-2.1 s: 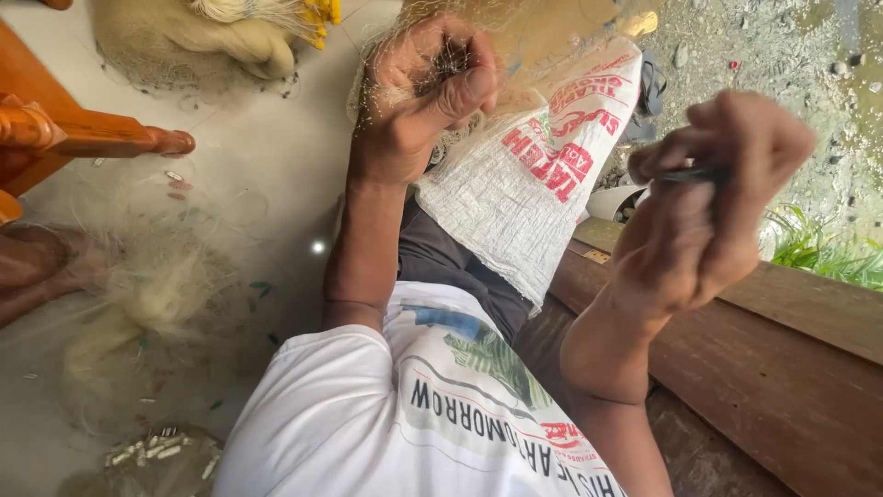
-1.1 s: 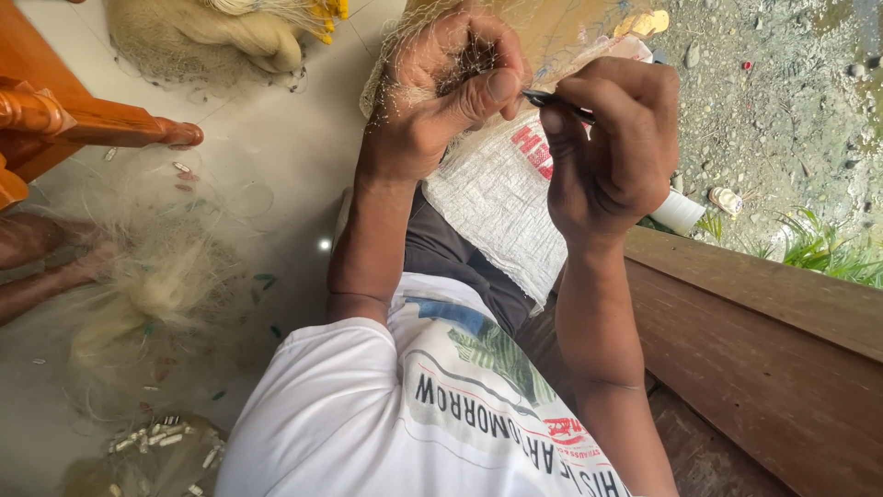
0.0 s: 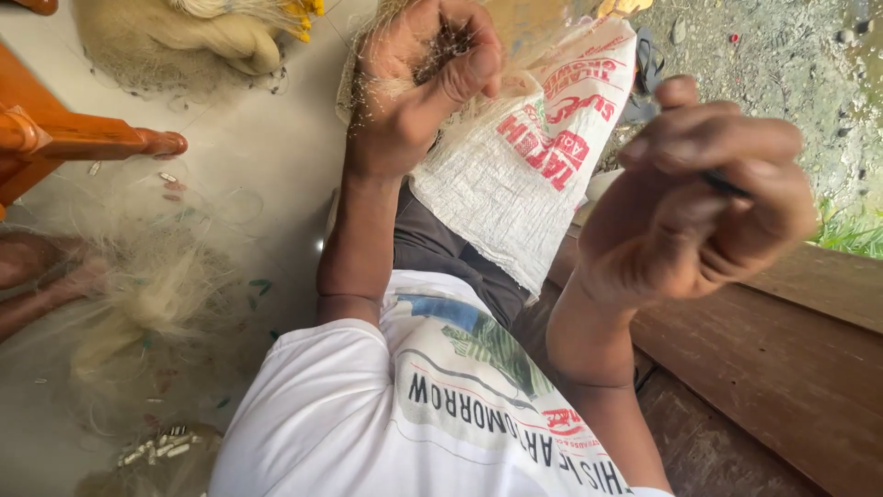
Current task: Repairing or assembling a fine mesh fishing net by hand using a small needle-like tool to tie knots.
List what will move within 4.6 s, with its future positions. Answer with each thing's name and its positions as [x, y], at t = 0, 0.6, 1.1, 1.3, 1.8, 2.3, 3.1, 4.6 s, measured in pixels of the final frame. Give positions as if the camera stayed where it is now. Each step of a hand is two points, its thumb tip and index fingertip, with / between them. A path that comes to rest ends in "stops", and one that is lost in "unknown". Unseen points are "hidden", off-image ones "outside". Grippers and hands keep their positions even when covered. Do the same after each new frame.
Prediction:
fine mesh fishing net: [476, 48] [480, 51] [478, 52] [473, 54] [466, 54] [467, 50] [450, 47] [458, 54]
small dark netting needle: [723, 184] [538, 109] [509, 89] [514, 86] [528, 95] [508, 92] [511, 64] [530, 70]
left hand: [492, 61]/[494, 48] [474, 59]/[477, 39] [482, 63]/[483, 51] [480, 65]/[482, 52] [476, 61]/[484, 47] [481, 56]/[489, 41] [467, 59]/[473, 41] [479, 71]/[494, 43]
right hand: [706, 200]/[756, 170] [533, 115]/[540, 101] [511, 96]/[517, 83] [516, 95]/[523, 82] [530, 106]/[530, 87] [530, 84]/[510, 94] [524, 61]/[513, 58] [526, 67]/[540, 66]

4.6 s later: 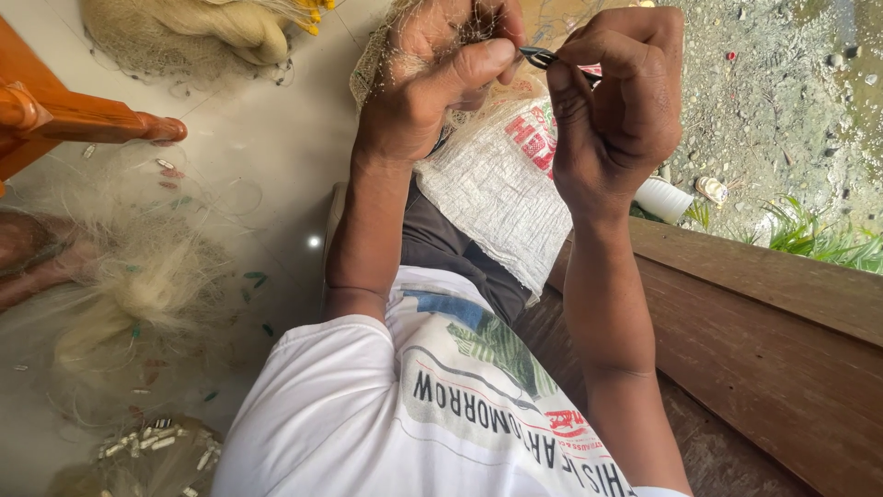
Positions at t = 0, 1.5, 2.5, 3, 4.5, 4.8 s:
fine mesh fishing net: [480, 41] [481, 38] [505, 46] [494, 41] [504, 48] [512, 57]
small dark netting needle: [552, 61] [719, 158] [584, 64] [609, 108] [537, 196] [518, 204]
left hand: [500, 60]/[517, 32] [506, 53]/[520, 14] [504, 48]/[520, 31] [493, 43]/[508, 26] [496, 34]/[511, 18] [503, 41]/[513, 30]
right hand: [548, 58]/[563, 57] [697, 169]/[712, 142] [557, 60]/[559, 57] [592, 98]/[603, 84] [500, 173]/[506, 162] [492, 193]/[488, 180]

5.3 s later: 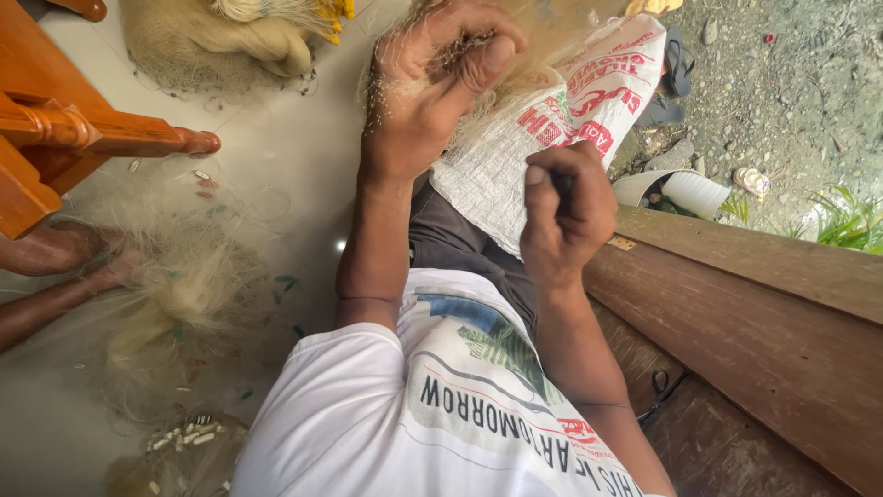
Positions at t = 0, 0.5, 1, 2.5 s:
fine mesh fishing net: [497, 55] [490, 55] [477, 55] [488, 54]
small dark netting needle: [560, 182] [584, 167] [575, 161] [536, 93]
left hand: [511, 51]/[518, 47] [497, 73]/[514, 59] [489, 54]/[495, 52] [508, 114]/[507, 100]
right hand: [532, 173]/[529, 166] [559, 156]/[558, 153] [551, 151]/[549, 148] [531, 103]/[539, 80]

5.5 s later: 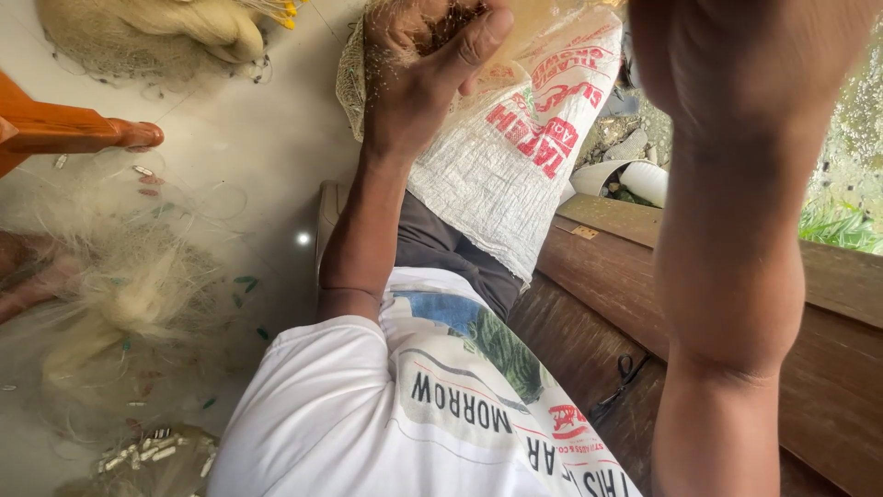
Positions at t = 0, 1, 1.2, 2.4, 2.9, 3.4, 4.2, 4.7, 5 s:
fine mesh fishing net: [469, 34] [449, 44] [453, 45] [389, 84] [447, 52] [454, 28] [425, 43] [431, 46] [443, 56]
small dark netting needle: hidden [623, 79] [633, 94] hidden hidden hidden [487, 68] [593, 87] [623, 90]
left hand: [497, 29]/outside [480, 55]/[493, 53] [481, 63]/[497, 56] [493, 94]/[477, 76] [512, 95]/[527, 49] [452, 74]/[467, 78] [450, 79]/[463, 94] [474, 86]/[488, 79] [499, 100]/[496, 93]

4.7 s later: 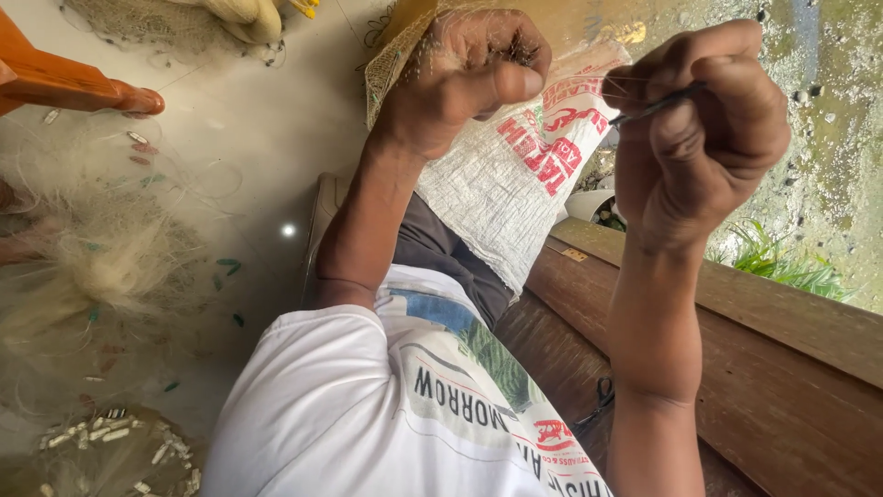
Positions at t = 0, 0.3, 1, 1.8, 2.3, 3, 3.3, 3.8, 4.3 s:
fine mesh fishing net: [490, 41] [500, 53] [503, 49] [516, 73] [523, 77] [523, 63] [541, 46] [585, 45] [602, 56]
small dark netting needle: [657, 105] [693, 112] [673, 105] [750, 113] [761, 105] [764, 64] [719, 79] [645, 103] [655, 132]
left hand: [527, 88]/[541, 83] [550, 106]/[547, 98] [524, 87]/[521, 69] [542, 119]/[542, 114] [547, 124]/[545, 122] [551, 107]/[543, 103] [557, 97]/[553, 94] [564, 102]/[569, 91] [553, 65]/[561, 48]
right hand: [674, 117]/[704, 65] [721, 136]/[733, 106] [628, 87]/[652, 83] [708, 95]/[703, 103] [724, 95]/[720, 103] [733, 64]/[727, 84] [650, 114]/[646, 102] [616, 94]/[603, 86] [625, 106]/[619, 102]

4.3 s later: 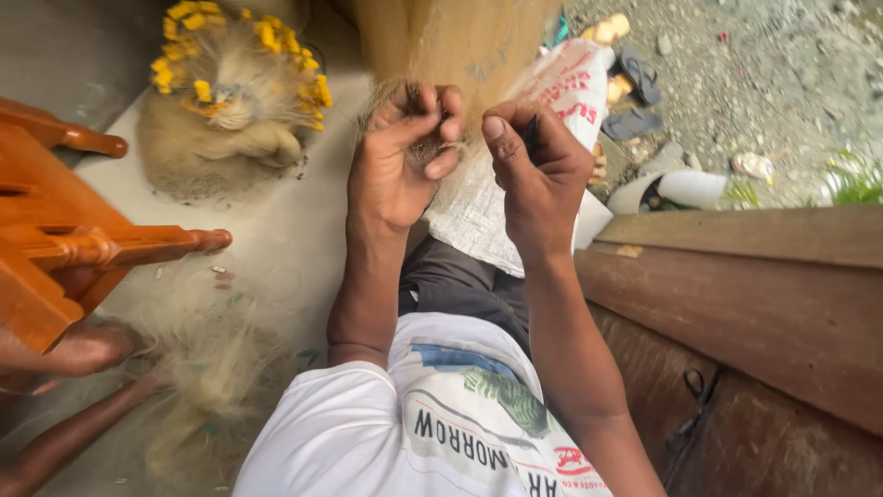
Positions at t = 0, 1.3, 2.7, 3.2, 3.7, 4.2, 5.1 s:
fine mesh fishing net: [462, 97] [453, 73] [444, 101] [435, 112] [436, 105] [451, 101] [417, 103]
small dark netting needle: [530, 135] [525, 137] [508, 119] [507, 124] [511, 133] [516, 146] [513, 149]
left hand: [435, 116]/[431, 103] [459, 101]/[451, 87] [442, 138]/[437, 126] [415, 108]/[414, 97] [429, 106]/[430, 93] [474, 126]/[488, 78] [445, 128]/[434, 104]
right hand: [493, 126]/[492, 124] [495, 122]/[496, 125] [480, 122]/[475, 120] [476, 123]/[473, 122] [475, 126]/[474, 124] [480, 127]/[480, 131] [487, 143]/[483, 138]

